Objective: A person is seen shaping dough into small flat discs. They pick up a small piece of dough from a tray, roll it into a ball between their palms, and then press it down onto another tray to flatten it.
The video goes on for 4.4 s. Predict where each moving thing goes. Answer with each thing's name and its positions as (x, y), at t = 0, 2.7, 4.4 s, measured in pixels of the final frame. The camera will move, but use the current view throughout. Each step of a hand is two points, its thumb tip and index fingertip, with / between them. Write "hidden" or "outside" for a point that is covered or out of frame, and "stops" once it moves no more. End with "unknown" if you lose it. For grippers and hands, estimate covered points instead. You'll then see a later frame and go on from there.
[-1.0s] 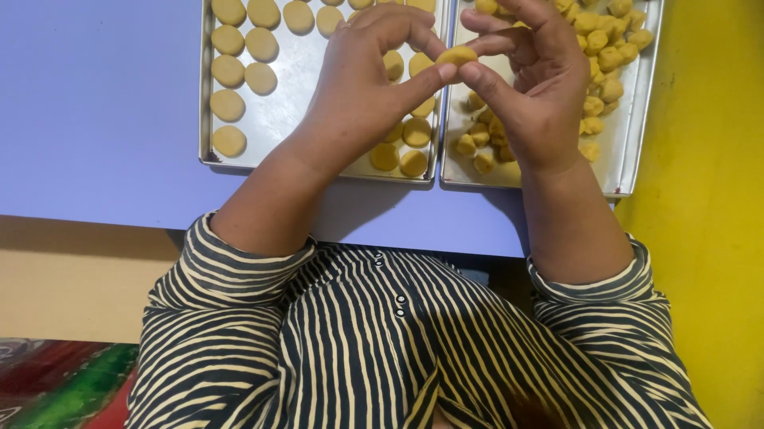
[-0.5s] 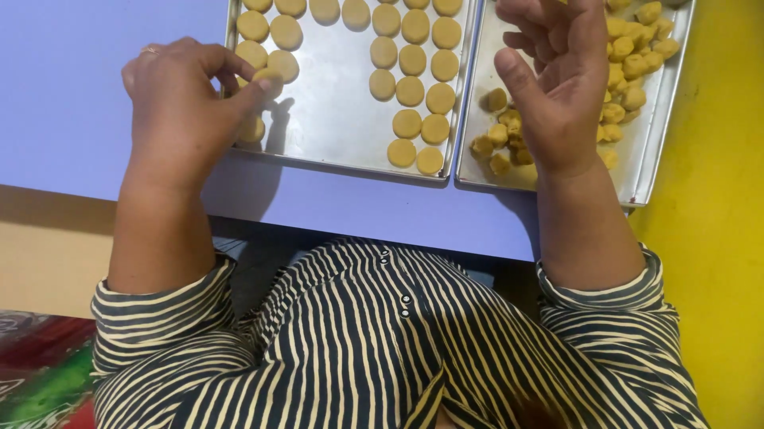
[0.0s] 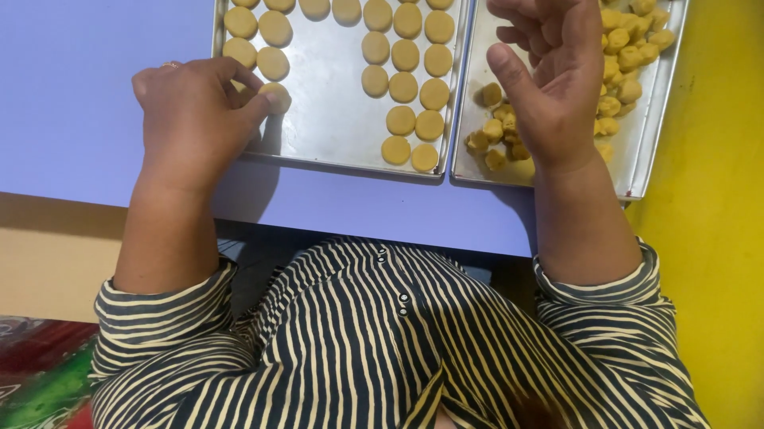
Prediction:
left hand: (276, 97)/(257, 92) outside outside
right hand: (494, 50)/outside (467, 68)/(459, 25) (424, 150)/(411, 101)

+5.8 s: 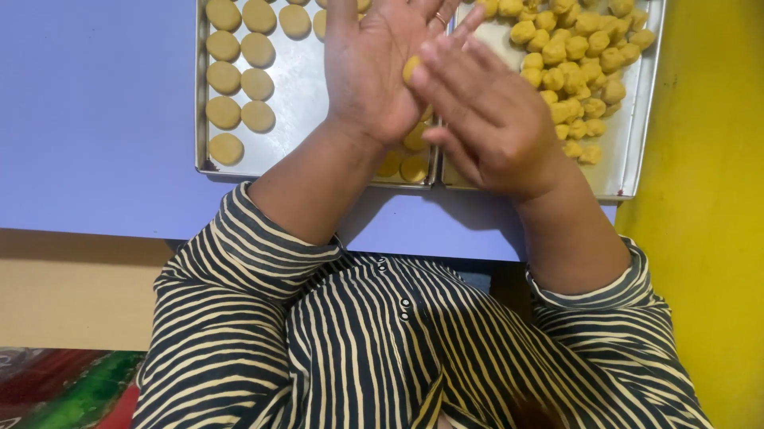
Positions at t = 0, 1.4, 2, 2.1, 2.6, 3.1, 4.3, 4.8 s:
yellow dough piece: (414, 70) (410, 85) (415, 79) (417, 81) (413, 85) (413, 92) (418, 95) (424, 98)
right hand: (425, 134)/(416, 77) (436, 128)/(414, 71) (420, 133)/(399, 91) (422, 132)/(401, 90) (428, 131)/(408, 86) (441, 123)/(418, 75) (439, 145)/(406, 99) (450, 106)/(433, 61)

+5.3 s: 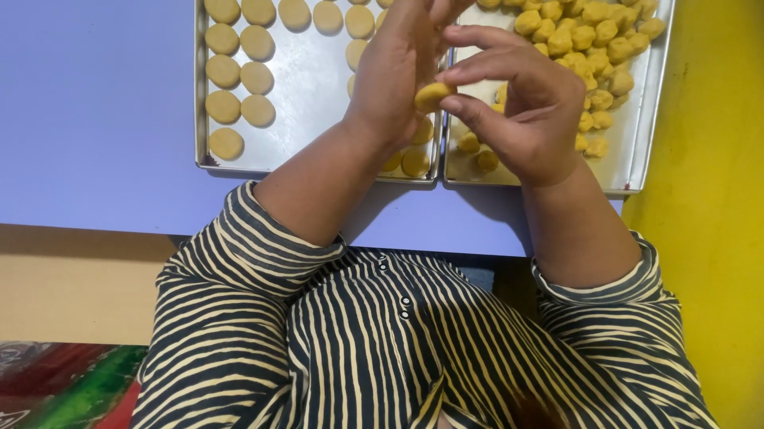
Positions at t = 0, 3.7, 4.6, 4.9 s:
yellow dough piece: (434, 97) (262, 144) stops
right hand: (441, 96)/(449, 78) (561, 26)/(562, 23) (486, 104)/(477, 105) (465, 70)/(455, 44)

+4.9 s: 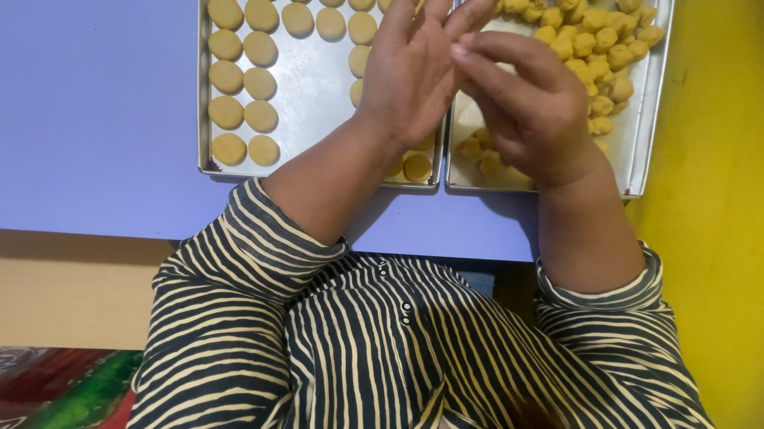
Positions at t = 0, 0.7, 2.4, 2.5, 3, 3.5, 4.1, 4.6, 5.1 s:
yellow dough piece: hidden hidden (409, 72) (414, 71) (440, 68) (418, 58) (425, 59) (432, 60) (417, 59)
right hand: (466, 73)/(458, 48) (428, 126)/(415, 78) (416, 150)/(396, 110) (411, 137)/(394, 92) (442, 102)/(439, 36) (430, 123)/(419, 67) (409, 144)/(401, 81) (432, 109)/(433, 35) (428, 134)/(417, 74)

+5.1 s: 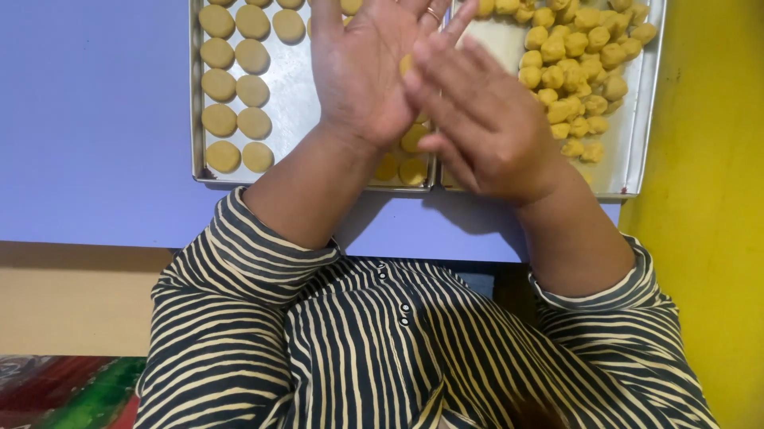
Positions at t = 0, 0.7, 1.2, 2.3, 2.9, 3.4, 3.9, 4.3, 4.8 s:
yellow dough piece: (409, 66) (427, 59) (403, 83) (416, 69) (416, 75) (417, 79) (416, 81) stops
right hand: (422, 141)/(408, 82) (438, 113)/(437, 44) (401, 179)/(389, 124) (432, 138)/(421, 75) (421, 133)/(419, 53) (431, 134)/(410, 72) (466, 124)/(443, 53) (428, 127)/(410, 73) (435, 127)/(414, 70)

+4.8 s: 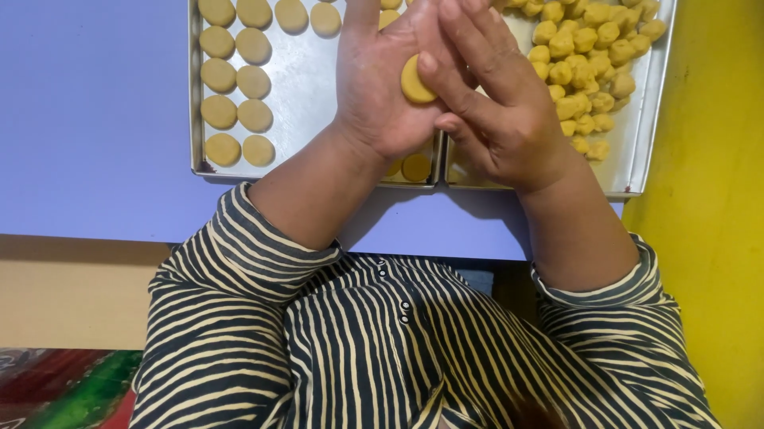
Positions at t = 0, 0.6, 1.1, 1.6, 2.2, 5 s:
right hand: (442, 122)/(421, 63) (430, 136)/(403, 88) (437, 131)/(411, 84) (446, 121)/(418, 71) (469, 129)/(445, 64) (516, 31)/(521, 6)

